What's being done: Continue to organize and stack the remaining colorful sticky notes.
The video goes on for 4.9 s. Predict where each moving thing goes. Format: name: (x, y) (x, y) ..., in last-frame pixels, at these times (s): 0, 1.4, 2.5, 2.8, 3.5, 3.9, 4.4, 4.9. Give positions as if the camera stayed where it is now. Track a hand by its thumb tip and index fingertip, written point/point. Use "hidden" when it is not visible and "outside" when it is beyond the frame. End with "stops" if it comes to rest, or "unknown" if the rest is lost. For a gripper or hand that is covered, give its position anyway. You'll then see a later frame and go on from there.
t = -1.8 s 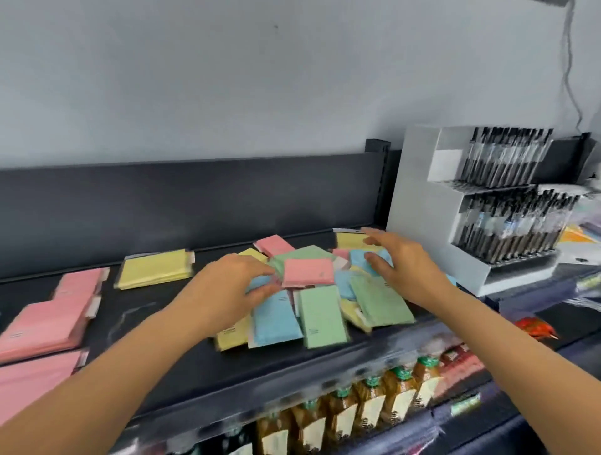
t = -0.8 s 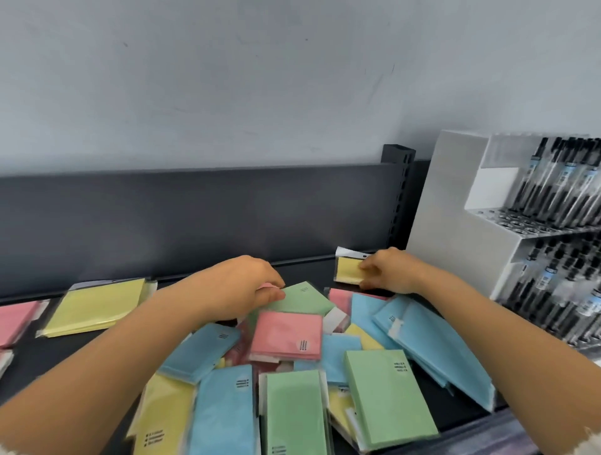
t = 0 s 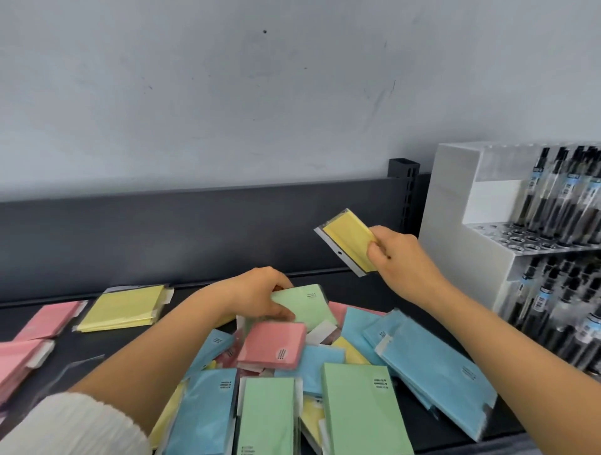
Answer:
yellow sticky note pack: (347, 241) (253, 255) (10, 322) (13, 324) (108, 305) stops
large green sticky note pack: (302, 306) (152, 294) outside outside outside outside outside outside
left hand: (295, 315)/(296, 301) (125, 277)/(118, 241) outside outside outside outside outside outside
right hand: (369, 240)/(366, 250) (283, 266)/(268, 262) (52, 340)/(34, 308) (58, 344)/(31, 317) (132, 311)/(120, 301) (48, 291)/(52, 264) outside outside

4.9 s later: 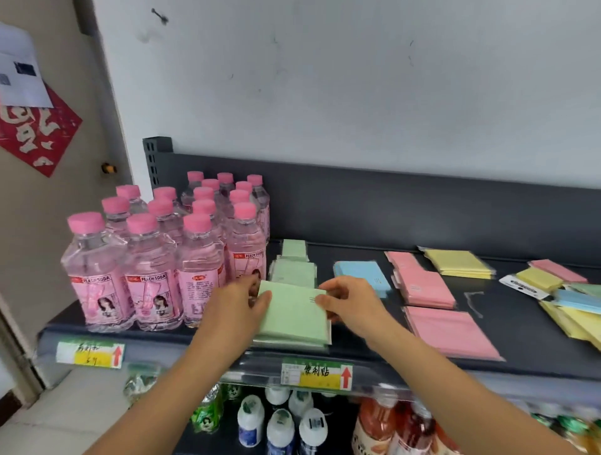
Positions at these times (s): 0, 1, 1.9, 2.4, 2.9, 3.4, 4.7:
large green sticky note pack: (292, 312) (300, 319) (303, 301) (303, 319) (270, 317) stops
left hand: (267, 287)/(263, 282) (310, 337)/(300, 309) (289, 276)/(309, 258) (276, 308)/(296, 296) (363, 300)/(370, 288) (561, 331)/(552, 305) outside
right hand: (314, 295)/(317, 289) (303, 320)/(311, 290) (327, 275)/(342, 239) (313, 303)/(313, 285) (392, 297)/(391, 269) (600, 318)/(585, 286) outside

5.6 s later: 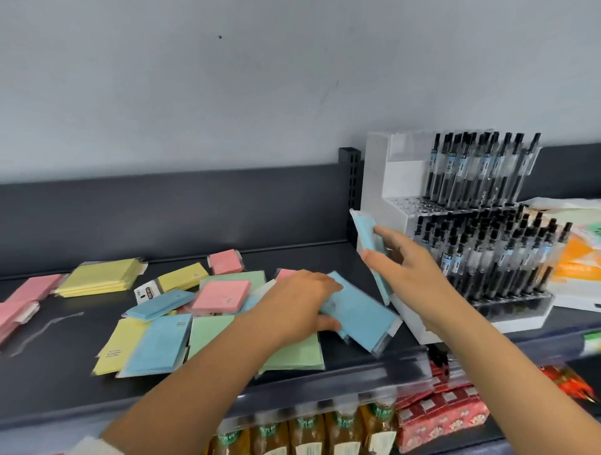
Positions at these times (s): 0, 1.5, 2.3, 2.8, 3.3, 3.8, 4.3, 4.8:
blue sticky note pack: (372, 253) (339, 269) (224, 254) (118, 248) outside outside (6, 202) outside
blue sticky note pack: (359, 311) (234, 246) (77, 290) outside outside outside outside outside
left hand: (343, 322)/(344, 278) (213, 249)/(219, 259) (38, 311)/(50, 313) outside outside outside outside outside
right hand: (361, 250)/(370, 221) (353, 284)/(347, 270) (234, 265)/(226, 244) (128, 260)/(118, 237) outside outside (7, 206)/(5, 186) outside

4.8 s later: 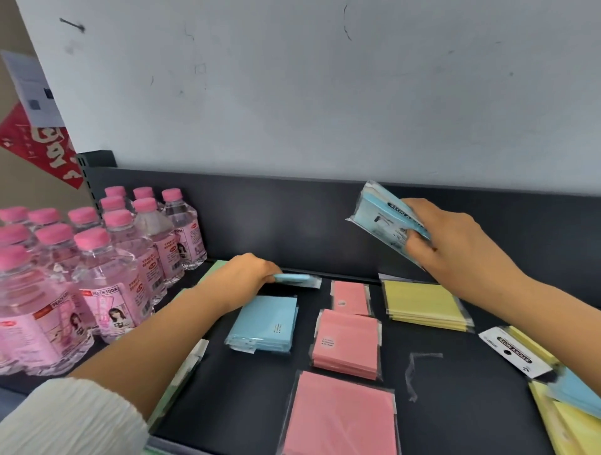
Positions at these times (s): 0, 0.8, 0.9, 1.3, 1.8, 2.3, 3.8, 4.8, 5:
blue sticky note pack: (390, 221) (323, 221) (315, 225) (230, 298) (216, 386) (225, 393) (232, 404) stops
blue sticky note pack: (294, 280) (267, 309) (259, 362) (234, 405) (205, 422) (217, 430) hidden hidden hidden
left hand: (273, 271)/(278, 272) (222, 324)/(253, 303) (184, 392)/(229, 373) (202, 413)/(238, 411) (110, 408)/(143, 374) (189, 453)/(235, 363) (301, 430)/(330, 374) outside outside
right hand: (403, 229)/(391, 201) (337, 238)/(335, 201) (330, 244)/(326, 206) (250, 318)/(233, 279) (236, 410)/(210, 365) (213, 438)/(242, 344) (343, 399)/(351, 352) outside outside

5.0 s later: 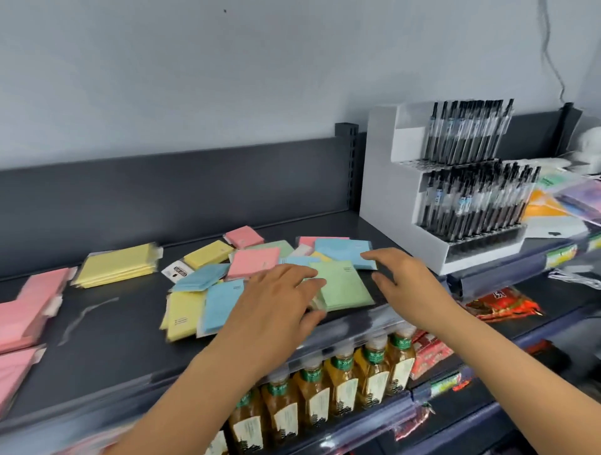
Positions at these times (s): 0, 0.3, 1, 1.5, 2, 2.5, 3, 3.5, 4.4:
blue sticky note pack: (344, 251) (344, 252) (343, 225) (332, 226) (338, 203) (304, 198) (168, 259) outside outside
green sticky note pack: (342, 285) (342, 285) (332, 266) (330, 264) (335, 267) (278, 226) (91, 341) outside outside
left hand: (328, 304)/(330, 268) (363, 299)/(356, 259) (342, 270)/(330, 243) (354, 271)/(329, 241) (339, 277)/(325, 251) (274, 252)/(275, 224) (45, 404)/(67, 351) outside outside
right hand: (373, 271)/(361, 250) (362, 266)/(348, 236) (360, 230)/(354, 225) (354, 231)/(348, 226) (359, 209)/(351, 207) (332, 207)/(318, 193) (196, 265)/(174, 245) outside outside

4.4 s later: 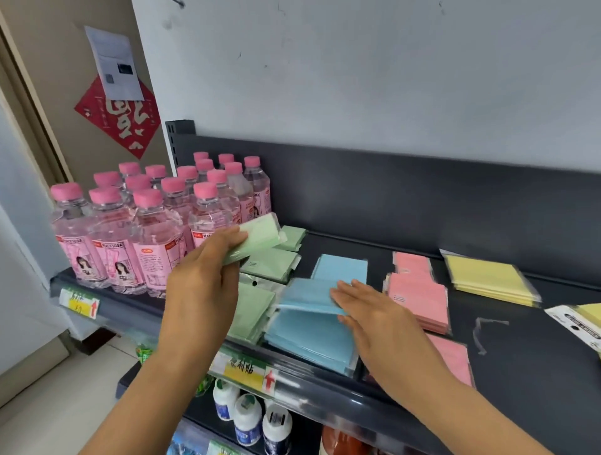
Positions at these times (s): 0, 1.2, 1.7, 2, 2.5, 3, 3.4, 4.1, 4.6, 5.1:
blue sticky note pack: (313, 296) (322, 326) (322, 326) (322, 326) (322, 326) (322, 326) (322, 326) (322, 326) hidden hidden
green sticky note pack: (254, 238) (256, 234) (277, 217) (261, 238) (255, 253) (262, 255) (262, 255) hidden hidden hidden
left hand: (225, 266)/(240, 235) (246, 242)/(248, 228) (242, 259)/(246, 232) (238, 288)/(241, 285) (233, 289)/(236, 289) (236, 284)/(235, 284) (306, 322)/(303, 325) outside outside outside
right hand: (345, 342)/(333, 305) (273, 253)/(281, 214) (294, 213)/(284, 207) (273, 232)/(268, 231) (256, 261)/(251, 258) (278, 261)/(272, 253) (413, 322)/(410, 298) outside outside outside

